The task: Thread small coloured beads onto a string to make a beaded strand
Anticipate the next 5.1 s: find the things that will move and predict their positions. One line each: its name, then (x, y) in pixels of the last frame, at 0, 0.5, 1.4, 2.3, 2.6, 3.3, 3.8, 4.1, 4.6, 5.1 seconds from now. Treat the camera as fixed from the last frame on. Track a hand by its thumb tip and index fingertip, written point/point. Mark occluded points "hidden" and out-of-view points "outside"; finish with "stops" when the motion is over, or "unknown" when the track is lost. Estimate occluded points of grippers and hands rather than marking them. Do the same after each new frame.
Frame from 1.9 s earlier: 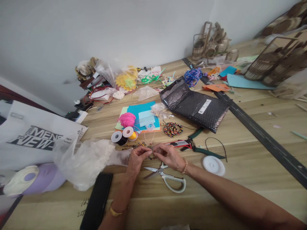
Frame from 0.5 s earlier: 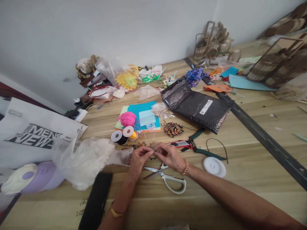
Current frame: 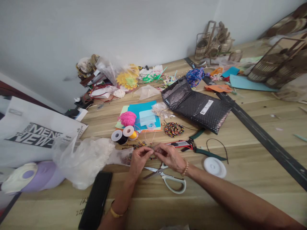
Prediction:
left hand: (154, 152)/(153, 153) (153, 152)/(154, 153) (153, 152)/(153, 154) (152, 151)/(152, 153) (152, 151)/(152, 154) (145, 150)/(147, 149) (144, 155)/(147, 154) (146, 155)/(147, 156) (146, 153)/(148, 155) (149, 152)/(154, 152)

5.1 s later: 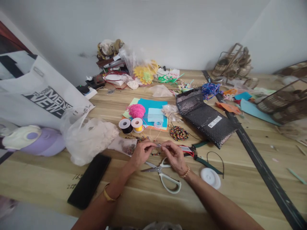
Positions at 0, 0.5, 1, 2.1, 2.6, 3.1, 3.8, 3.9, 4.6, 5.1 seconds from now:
left hand: (153, 147)/(158, 148) (160, 156)/(160, 157) (155, 154)/(157, 156) (148, 145)/(152, 143) (154, 148)/(155, 147) (155, 149)/(155, 147) (155, 150)/(155, 147) (155, 150)/(156, 148) (157, 151)/(157, 150) (158, 151)/(155, 150)

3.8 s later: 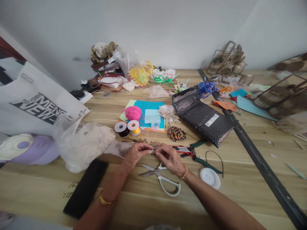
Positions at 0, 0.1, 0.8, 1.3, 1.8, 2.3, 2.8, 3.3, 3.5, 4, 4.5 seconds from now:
left hand: (153, 152)/(153, 150) (153, 153)/(153, 150) (154, 154)/(154, 153) (156, 154)/(152, 153) (154, 151)/(152, 152) (155, 152)/(153, 154) (155, 156)/(157, 156) (150, 157)/(151, 160) (149, 153)/(150, 155) (151, 143)/(152, 143) (152, 143)/(152, 145)
right hand: (157, 153)/(157, 157) (157, 153)/(157, 157) (156, 153)/(156, 156) (156, 153)/(156, 155) (157, 152)/(155, 149) (155, 154)/(155, 155) (162, 147)/(161, 149) (161, 146)/(160, 147) (160, 148)/(158, 149) stops

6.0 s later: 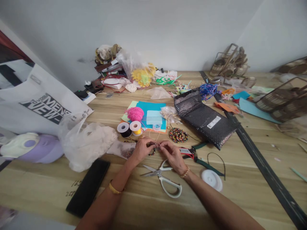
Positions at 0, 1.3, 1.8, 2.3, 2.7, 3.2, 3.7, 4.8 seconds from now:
left hand: (155, 145)/(156, 145) (146, 145)/(149, 145) (157, 159)/(159, 160) (144, 148)/(147, 149) (145, 152)/(147, 155) (146, 151)/(147, 155) (149, 151)/(151, 151) (154, 149)/(154, 149)
right hand: (161, 147)/(159, 149) (161, 147)/(160, 149) (164, 146)/(163, 147) (162, 148)/(161, 150) (162, 149)/(160, 150) (163, 147)/(161, 149) (165, 146)/(164, 148) (158, 154)/(157, 156)

